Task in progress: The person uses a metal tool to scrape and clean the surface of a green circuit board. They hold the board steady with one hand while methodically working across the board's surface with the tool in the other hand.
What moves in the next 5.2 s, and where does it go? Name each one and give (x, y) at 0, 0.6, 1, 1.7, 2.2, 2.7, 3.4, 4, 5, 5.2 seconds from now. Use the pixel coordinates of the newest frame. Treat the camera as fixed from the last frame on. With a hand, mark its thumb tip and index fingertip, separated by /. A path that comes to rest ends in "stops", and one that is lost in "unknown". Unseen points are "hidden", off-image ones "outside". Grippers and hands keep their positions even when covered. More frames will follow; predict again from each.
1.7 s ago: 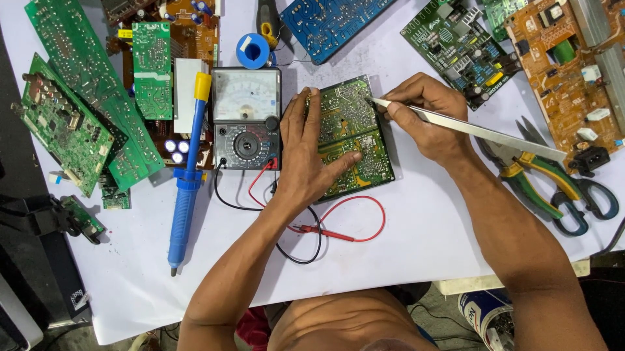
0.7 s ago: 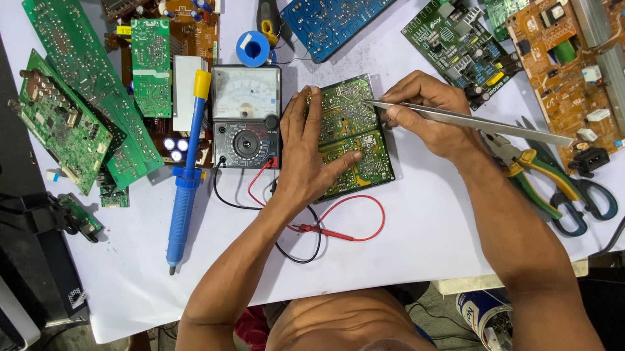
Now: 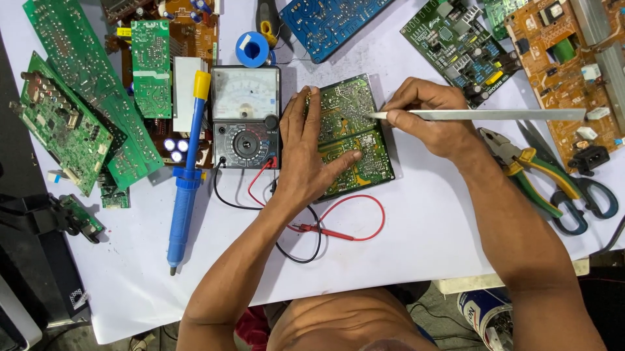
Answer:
long flat metal scraper: (476, 115) (478, 113) (475, 115) (464, 121) (458, 126) (465, 123) (472, 121) (484, 112) (479, 116) (484, 111)
right hand: (388, 114)/(390, 112) (388, 115)/(390, 113) (386, 119)/(390, 117) (379, 117)/(382, 111) (381, 116)/(384, 107) (382, 116)/(384, 110) (388, 111)/(389, 108) (402, 95)/(400, 93) (394, 102)/(392, 98) (401, 98)/(399, 97)

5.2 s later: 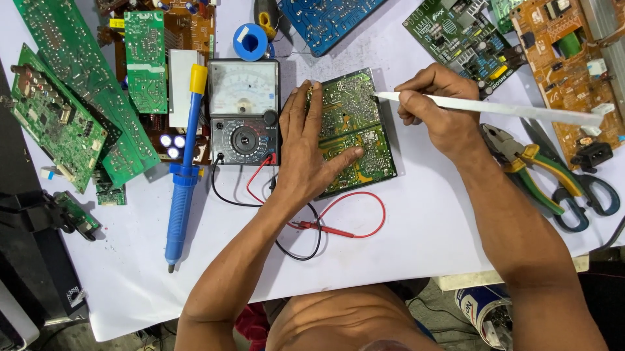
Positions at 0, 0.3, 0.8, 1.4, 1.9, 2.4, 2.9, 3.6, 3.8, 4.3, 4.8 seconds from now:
long flat metal scraper: (488, 107) (487, 111) (474, 117) (488, 111) (489, 110) (480, 113) (485, 107) (485, 113) (486, 115) (482, 115) (484, 110)
right hand: (403, 93)/(401, 92) (400, 100)/(398, 98) (392, 102)/(390, 93) (402, 95)/(399, 91) (399, 103)/(397, 100) (391, 107)/(388, 101) (392, 122)/(391, 122) (393, 110)/(390, 108) (393, 112)/(393, 111) (395, 100)/(392, 96) (392, 110)/(386, 106)

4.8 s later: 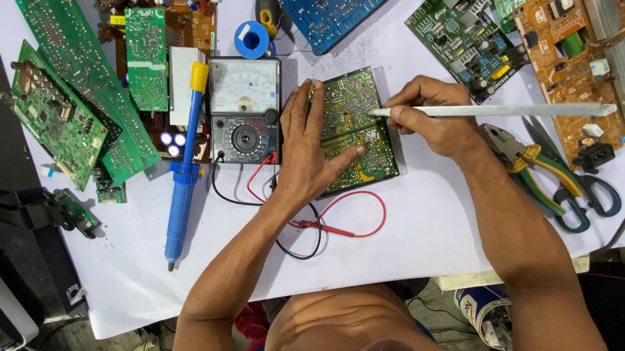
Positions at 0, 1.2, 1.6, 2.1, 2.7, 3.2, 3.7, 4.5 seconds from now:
long flat metal scraper: (486, 110) (481, 105) (480, 108) (470, 119) (482, 114) (491, 101) (491, 104) (487, 109)
right hand: (394, 110)/(388, 105) (391, 115)/(390, 113) (391, 114)/(387, 109) (385, 111)/(384, 103) (393, 102)/(391, 100) (400, 107)/(397, 111) (402, 93)/(402, 93) (396, 104)/(395, 105)

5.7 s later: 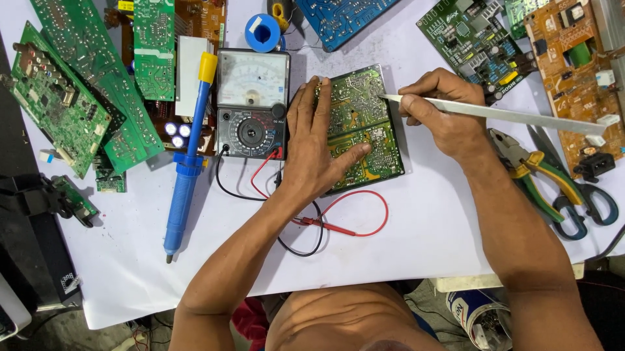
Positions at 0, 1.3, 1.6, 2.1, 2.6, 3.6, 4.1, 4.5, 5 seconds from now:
long flat metal scraper: (493, 113) (491, 117) (489, 117) (482, 119) (486, 118) (493, 113) (493, 112) (503, 82) (502, 81)
left hand: (369, 144)/(326, 81) (370, 144)/(327, 81) (370, 144)/(327, 81) (369, 144)/(326, 80) (370, 144)/(327, 81) (370, 144)/(327, 81) (374, 142)/(336, 94) (483, 334)/(535, 298) (503, 298)/(544, 296)
right hand: (405, 99)/(406, 94) (398, 111)/(398, 107) (396, 111)/(396, 107) (393, 110)/(393, 103) (392, 113)/(394, 107) (405, 94)/(405, 88) (405, 97)/(405, 98) stops

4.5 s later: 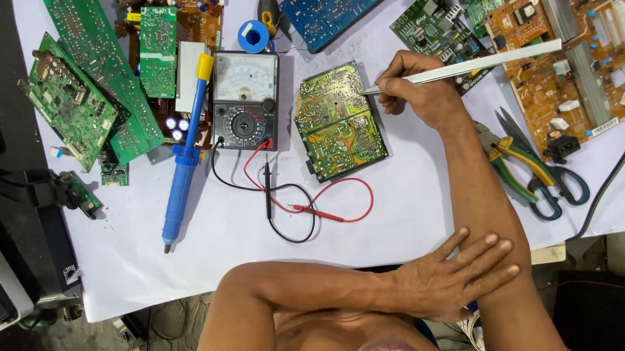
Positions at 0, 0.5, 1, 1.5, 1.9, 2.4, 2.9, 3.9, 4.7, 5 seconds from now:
long flat metal scraper: (462, 67) (462, 67) (463, 71) (462, 76) (463, 74) (456, 84) (466, 84) (458, 84) (459, 85) (455, 80)
green and yellow circuit board with black frame: (339, 122) (339, 122) (339, 122) (341, 123) (342, 121) (330, 131) (330, 133) (336, 133) stops
left hand: (471, 314)/(513, 269) (483, 272)/(520, 265) (486, 274)/(526, 268) (486, 269)/(526, 264) (487, 278)/(523, 268) (491, 277)/(524, 268) (488, 276)/(519, 269) (485, 266)/(517, 267) (489, 268)/(519, 263) (490, 265)/(518, 264)
right hand: (381, 84)/(381, 86) (380, 84)/(380, 85) (380, 84)/(380, 85) (381, 87)/(379, 87) (381, 87)/(378, 86) (373, 111)/(375, 110) (382, 100)/(382, 99) (376, 97)/(377, 95) stops

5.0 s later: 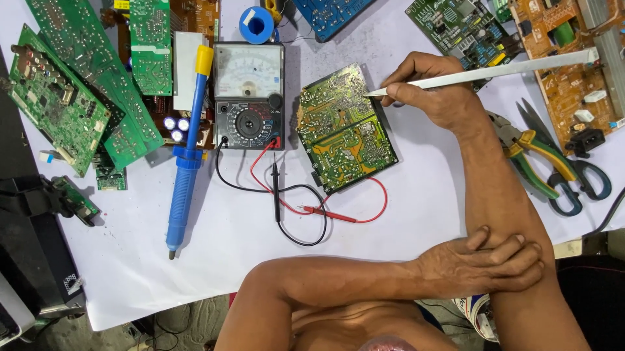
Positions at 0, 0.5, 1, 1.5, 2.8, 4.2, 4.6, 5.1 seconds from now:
long flat metal scraper: (477, 74) (470, 81) (467, 83) (472, 78) (466, 83) (478, 92) (482, 82) (475, 87)
green and yellow circuit board with black frame: (346, 127) (346, 127) (346, 128) (344, 130) (346, 140) (345, 120) stops
left hand: (506, 266)/(536, 266) (496, 266)/(535, 268) (503, 266)/(535, 264) (505, 270)/(535, 264) (517, 262)/(535, 262) (373, 147)/(326, 80) stops
right hand: (388, 90)/(387, 87) (384, 88)/(383, 83) (382, 89)/(380, 81) (385, 90)/(383, 84) (381, 104)/(380, 96) (383, 99)/(386, 95) (386, 97)/(389, 96) (379, 107)/(382, 105)

